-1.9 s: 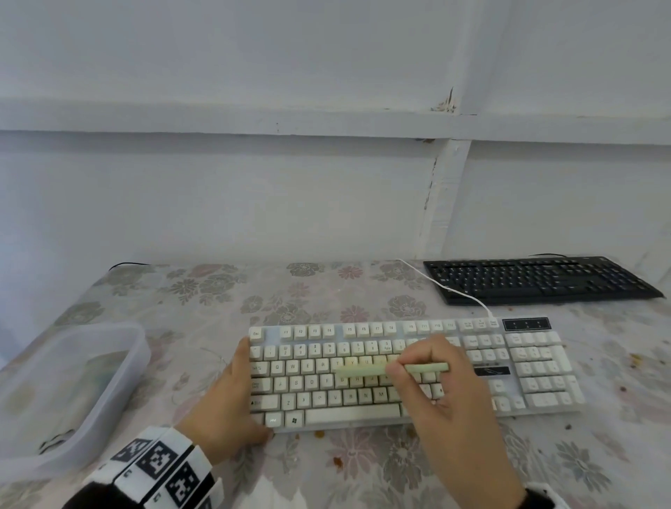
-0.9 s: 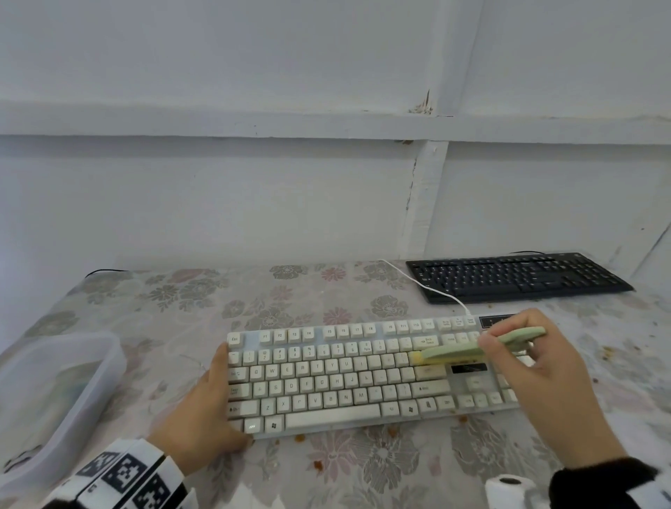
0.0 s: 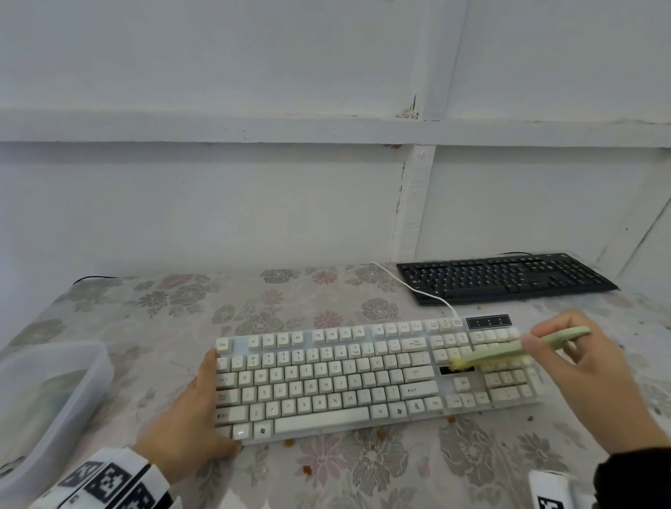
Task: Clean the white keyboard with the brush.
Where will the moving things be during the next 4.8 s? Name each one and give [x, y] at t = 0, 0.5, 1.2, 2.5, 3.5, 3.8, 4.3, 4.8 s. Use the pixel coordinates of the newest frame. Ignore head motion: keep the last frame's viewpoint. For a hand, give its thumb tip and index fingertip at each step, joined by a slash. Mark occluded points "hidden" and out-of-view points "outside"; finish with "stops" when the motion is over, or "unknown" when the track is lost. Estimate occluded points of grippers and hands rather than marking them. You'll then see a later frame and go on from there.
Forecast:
green hand brush with yellow bristles: [505, 351] [534, 344] [358, 362] [290, 397] [389, 375] [439, 371] [459, 366] [495, 360]
right hand: [523, 338]/[531, 341] [549, 329]/[561, 333] [356, 357]/[366, 363] [295, 389]/[303, 386] [400, 365]/[411, 374] [452, 352]/[464, 361] [470, 349]/[481, 354] [502, 341]/[518, 346]

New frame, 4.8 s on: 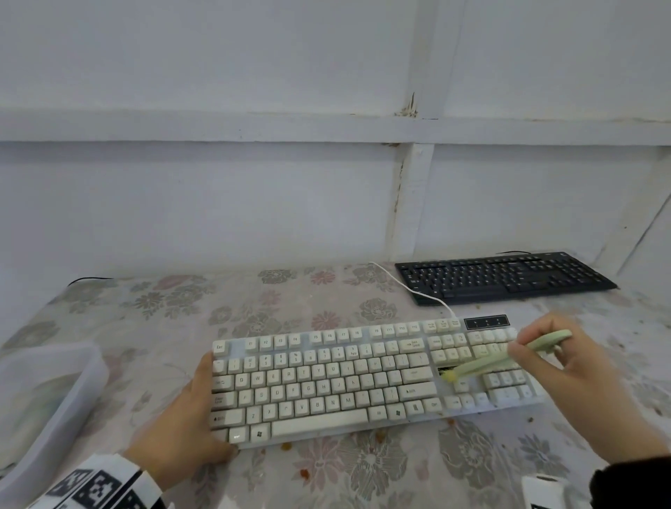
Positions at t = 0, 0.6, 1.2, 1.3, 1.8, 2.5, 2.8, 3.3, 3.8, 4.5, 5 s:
green hand brush with yellow bristles: [495, 361] [540, 351] [520, 355] [523, 358] [547, 339] [236, 438] [261, 430] [302, 421] [337, 416] [428, 393] [450, 389]
left hand: [242, 446]/[233, 344] [245, 445]/[233, 342] [241, 448]/[231, 341] [240, 449]/[228, 341] [242, 447]/[224, 343] [248, 439]/[218, 341] [249, 440]/[222, 341] [243, 441]/[218, 340] [246, 443]/[224, 342] stops
right hand: [502, 342]/[518, 348] [547, 331]/[561, 337] [527, 342]/[539, 343] [534, 347]/[543, 346] [542, 321]/[556, 325] [234, 446]/[249, 438] [265, 440]/[270, 435] [307, 430]/[315, 421] [346, 428]/[351, 414] [441, 391]/[450, 397] [462, 382]/[476, 391]

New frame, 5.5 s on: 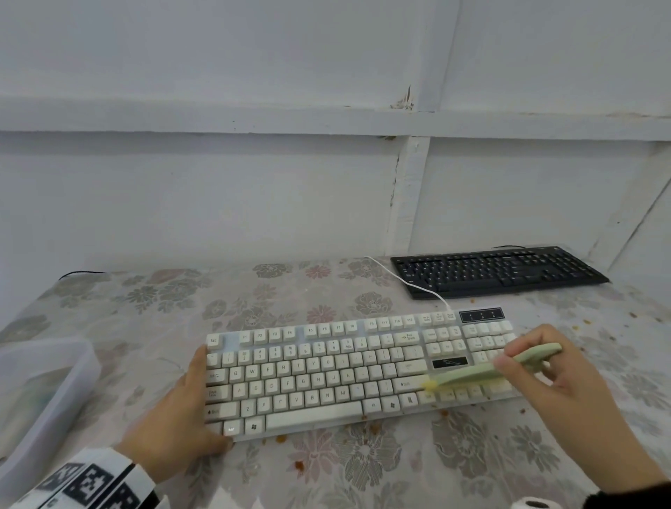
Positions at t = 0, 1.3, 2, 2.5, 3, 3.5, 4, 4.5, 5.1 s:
green hand brush with yellow bristles: [480, 370] [555, 354] [521, 364] [284, 414] [263, 441] [313, 426] [369, 421] [392, 415] [476, 398]
right hand: [496, 357]/[510, 364] [563, 338]/[577, 341] [522, 349]/[533, 359] [283, 412]/[299, 394] [268, 449]/[280, 451] [318, 435]/[327, 436] [369, 427]/[377, 427] [398, 424]/[407, 420] [486, 396]/[494, 395]

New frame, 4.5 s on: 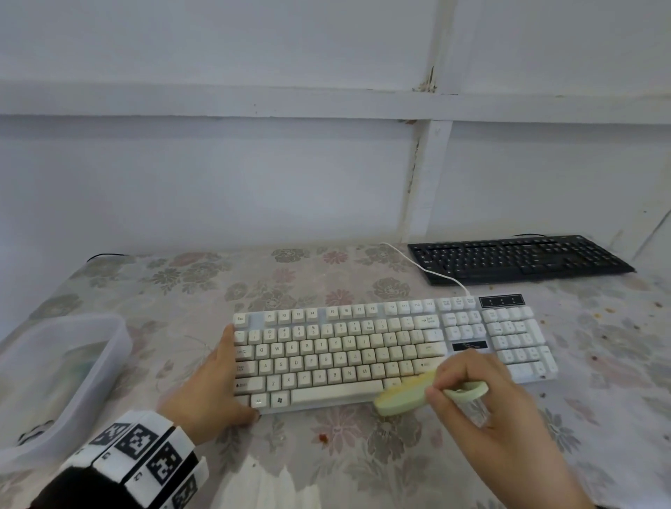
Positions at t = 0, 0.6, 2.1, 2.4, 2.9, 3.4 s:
green hand brush with yellow bristles: [418, 390] [502, 377] [560, 366] [574, 359] [614, 362] [603, 339]
left hand: [261, 412]/[245, 316] [260, 418]/[248, 318] [263, 421]/[256, 323] [265, 421]/[260, 324] [265, 419]/[265, 323] [253, 417]/[258, 351]
right hand: [424, 399]/[434, 395] [510, 376]/[520, 375] [564, 356]/[577, 355] [581, 351]/[597, 353] [620, 347]/[636, 355] [633, 343]/[605, 327]

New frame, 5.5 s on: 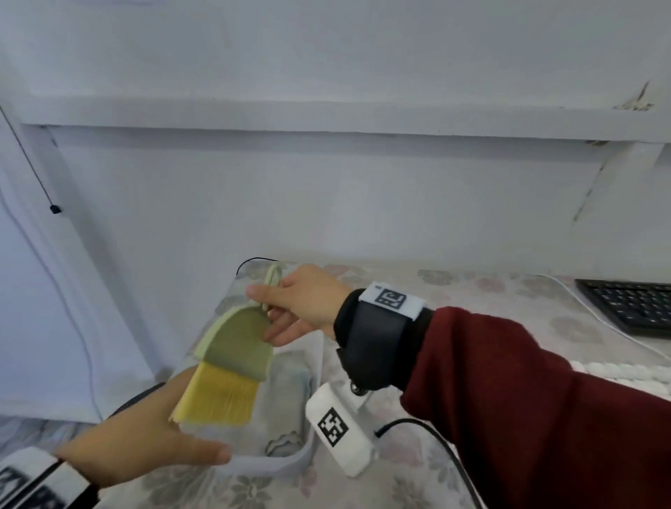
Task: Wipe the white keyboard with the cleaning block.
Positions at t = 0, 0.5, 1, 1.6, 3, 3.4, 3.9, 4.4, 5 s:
green hand brush with yellow bristles: [233, 355] [231, 393] stops
gray cleaning block: [287, 399] [287, 399] [282, 408] [281, 415] [576, 363] [573, 375] [572, 375] [579, 391] [574, 378]
right hand: [245, 292]/[265, 314] [236, 339]/[255, 360] [275, 377]/[295, 372] [281, 349]/[279, 360] [550, 351]/[530, 346] [551, 367]/[526, 350] [549, 372]/[531, 362] [549, 373]/[554, 394] [556, 356]/[537, 359]

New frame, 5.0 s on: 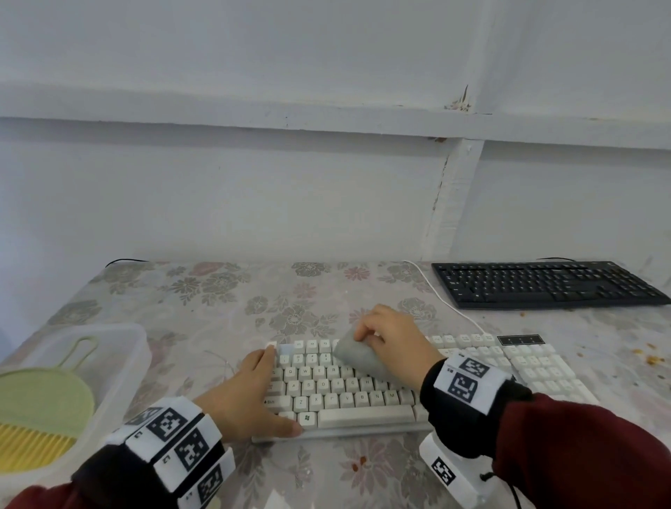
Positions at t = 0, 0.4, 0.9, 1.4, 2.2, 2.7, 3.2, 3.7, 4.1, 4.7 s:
gray cleaning block: [359, 353] [352, 355] [290, 325] [292, 328] [294, 334] [391, 330] [477, 326] [471, 317] [466, 309] [459, 298]
left hand: [307, 421]/[276, 335] [298, 430]/[264, 337] [290, 431]/[269, 333] [289, 434]/[278, 336] [290, 427]/[285, 340] [293, 430]/[282, 345] [292, 431]/[282, 347] [292, 435]/[285, 350] [290, 435]/[284, 349] [293, 431]/[282, 345]
right hand: [367, 334]/[354, 339] [356, 363]/[342, 337] [292, 315]/[282, 314] [321, 334]/[329, 340] [284, 322]/[286, 329] [382, 327]/[390, 339] [471, 313]/[468, 320] [518, 322]/[515, 333] [513, 323]/[504, 329] [466, 288]/[452, 301]

